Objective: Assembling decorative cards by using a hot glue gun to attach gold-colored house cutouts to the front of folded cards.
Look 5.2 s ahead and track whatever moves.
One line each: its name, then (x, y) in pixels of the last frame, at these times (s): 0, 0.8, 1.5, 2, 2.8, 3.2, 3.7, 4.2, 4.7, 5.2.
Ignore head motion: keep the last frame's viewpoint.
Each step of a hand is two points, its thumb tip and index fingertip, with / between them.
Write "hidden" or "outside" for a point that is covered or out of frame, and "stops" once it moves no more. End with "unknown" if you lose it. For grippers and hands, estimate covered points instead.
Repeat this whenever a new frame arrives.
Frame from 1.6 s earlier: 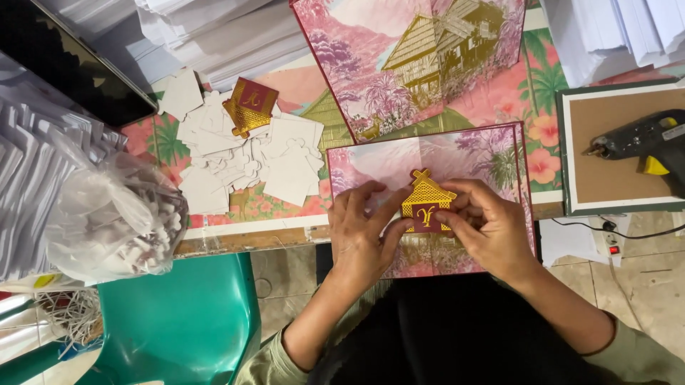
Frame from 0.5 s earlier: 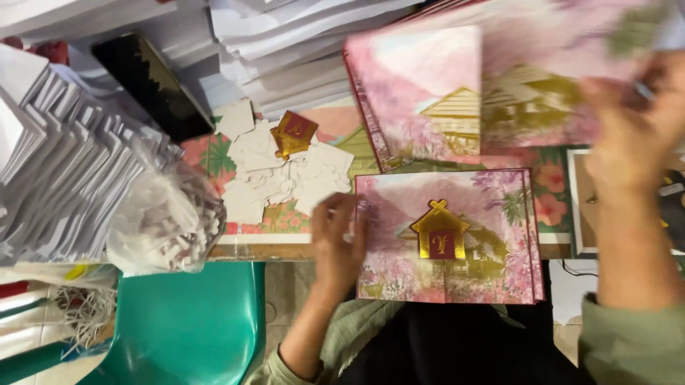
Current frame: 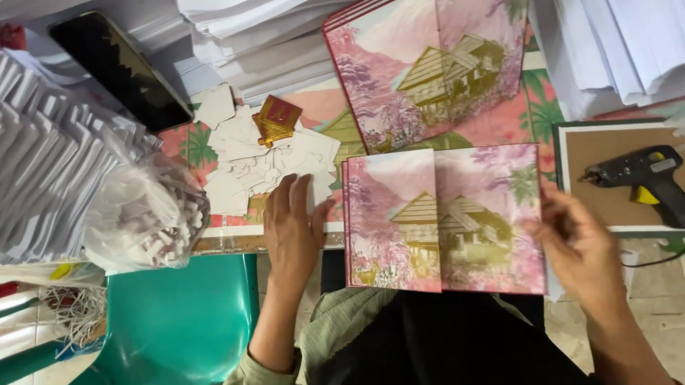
black hot glue gun: (644, 175) (467, 200) (463, 174) (640, 169) (646, 172) stops
pink folded card: (433, 70) (433, 70) (433, 70) (433, 70) (433, 70) (433, 70) (433, 70) (435, 62) (482, 63) (433, 230)
gold house cutout: hidden hidden hidden (309, 183) (354, 205) (441, 213) (437, 217) (442, 223) (442, 223) hidden
left hand: (331, 201)/(309, 177) (442, 287)/(446, 264) (437, 288)/(429, 268) (322, 204)/(303, 189) (312, 208)/(317, 205) (419, 201)/(416, 197) (415, 210)/(413, 209) (377, 142)/(333, 108) (406, 140)/(392, 119) (356, 259)/(349, 226)
right hand: (530, 230)/(538, 193) (489, 213)/(497, 185) (492, 168)/(491, 157) (640, 195)/(652, 246) (506, 211)/(512, 188) (453, 215)/(452, 192) (446, 210)/(443, 198) (494, 99)/(531, 53) (514, 103)/(543, 59) (625, 198)/(676, 187)

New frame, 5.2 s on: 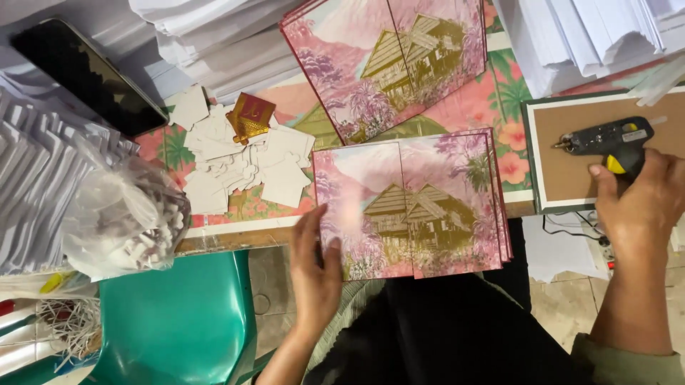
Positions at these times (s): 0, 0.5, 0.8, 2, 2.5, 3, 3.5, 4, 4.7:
black hot glue gun: (614, 141) (431, 186) (414, 160) (593, 137) (593, 137) (593, 137) (593, 137) (593, 137) (600, 142)
pink folded card: (394, 59) (394, 59) (394, 59) (394, 59) (394, 59) (394, 59) (391, 42) (454, 54) (407, 202)
gold house cutout: (285, 180) (285, 180) (285, 180) (332, 188) (397, 200) (399, 200) (401, 207) (401, 207) hidden
left hand: (332, 239)/(324, 208) (404, 268)/(416, 257) (397, 268)/(409, 256) (314, 210)/(317, 214) (385, 211)/(378, 193) (391, 211)/(384, 196) (364, 111)/(308, 87) (350, 158)/(319, 117) (423, 280)/(428, 256)
right hand: (597, 167)/(644, 153) (454, 196)/(461, 172) (445, 164)/(447, 149) (523, 163)/(541, 140) (414, 200)/(410, 186) (413, 199)/(409, 188) (460, 66)/(473, 34) (547, 71)/(578, 55) (570, 171)/(633, 149)

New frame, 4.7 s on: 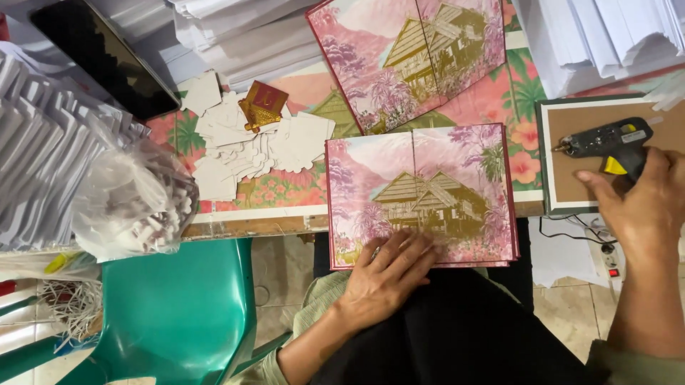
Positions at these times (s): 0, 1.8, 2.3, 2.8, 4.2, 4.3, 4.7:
black hot glue gun: (614, 143) (622, 140) (620, 141) (615, 143) hidden hidden (637, 143)
small bunch of gold house cutouts: (263, 106) (263, 106) (254, 104) (318, 128) hidden hidden hidden
left hand: (431, 274)/(438, 249) (315, 178)/(275, 149) (267, 123)/(226, 99) (312, 143)/(288, 83) (300, 186)/(286, 166) (290, 180)/(288, 164) (309, 182)/(286, 152)
right hand: (582, 173)/(647, 153) (624, 166)/(626, 191) unknown

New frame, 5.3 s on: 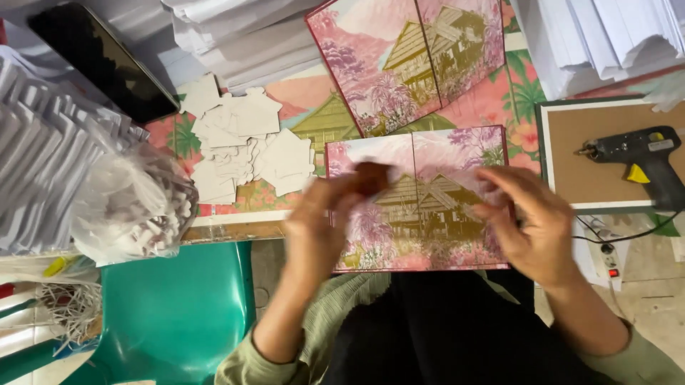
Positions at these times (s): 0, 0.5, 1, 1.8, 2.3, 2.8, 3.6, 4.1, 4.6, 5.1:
black hot glue gun: (639, 152) (639, 152) (639, 152) (639, 152) (639, 152) (634, 165) (448, 171) (596, 134) (647, 148) (663, 147)
pink folded card: (413, 56) (413, 56) (413, 56) (433, 28) (429, 202) stops
gold house cutout: (366, 180) (415, 194) (424, 196) (427, 201) hidden hidden hidden hidden hidden hidden
gold house cutout: hidden hidden hidden hidden hidden hidden hidden hidden (272, 167) (442, 194)
left hand: (348, 195)/(352, 179) (405, 205)/(400, 188) (409, 203)/(404, 190) (369, 98)/(319, 57) (354, 230)/(328, 193) (412, 272)/(434, 255) (389, 258)/(405, 247) (298, 170)/(286, 155) (262, 158)/(269, 149) (422, 208)/(417, 171)
right hand: (478, 204)/(485, 173) (432, 209)/(433, 183) (434, 206)/(428, 184) (517, 60)/(541, 35) (548, 213)/(553, 199) (615, 193)/(657, 174) (479, 170)/(481, 153) (593, 171)/(603, 165) (636, 174)/(646, 162) (460, 205)/(466, 170)

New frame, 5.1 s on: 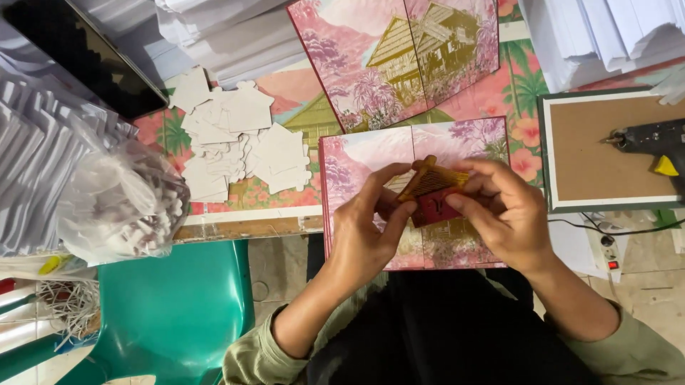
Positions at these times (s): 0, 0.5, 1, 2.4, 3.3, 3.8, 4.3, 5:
black hot glue gun: (657, 141) (657, 141) (657, 141) hidden (436, 162) (613, 131) (661, 152) (646, 152)
pink folded card: (402, 56) (402, 56) (402, 56) (415, 210) stops
gold house cutout: (431, 190) (417, 194) (417, 194) hidden hidden hidden hidden hidden
gold house cutout: hidden hidden hidden hidden hidden hidden (267, 155) (406, 185)
left hand: (411, 206)/(404, 167) (398, 203)/(400, 180) (401, 199)/(399, 178) (413, 284)/(398, 245) (339, 234)/(344, 237) (290, 165)/(273, 154) (257, 163)/(267, 152) (379, 198)/(371, 170)
right hand: (450, 200)/(457, 164) (429, 203)/(430, 179) (428, 201)/(421, 173) unknown

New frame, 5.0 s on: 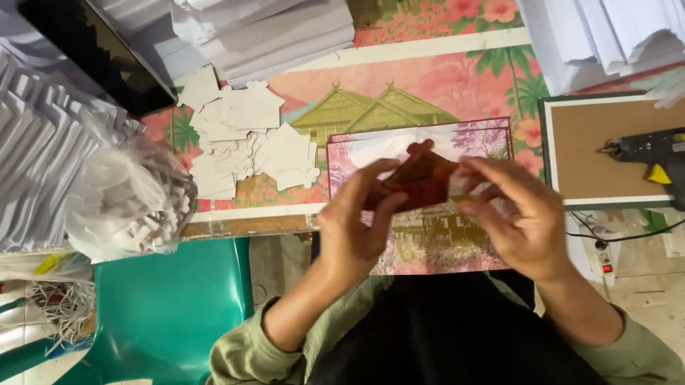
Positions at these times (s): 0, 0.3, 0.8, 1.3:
gold house cutout: (420, 179) (422, 204) stops
left hand: (392, 191)/(387, 163) (412, 209)/(402, 192) (411, 198)/(401, 185) (408, 200)/(406, 181)
right hand: (466, 198)/(474, 158) (447, 209)/(449, 188) (440, 192)/(431, 180) (441, 197)/(432, 183)

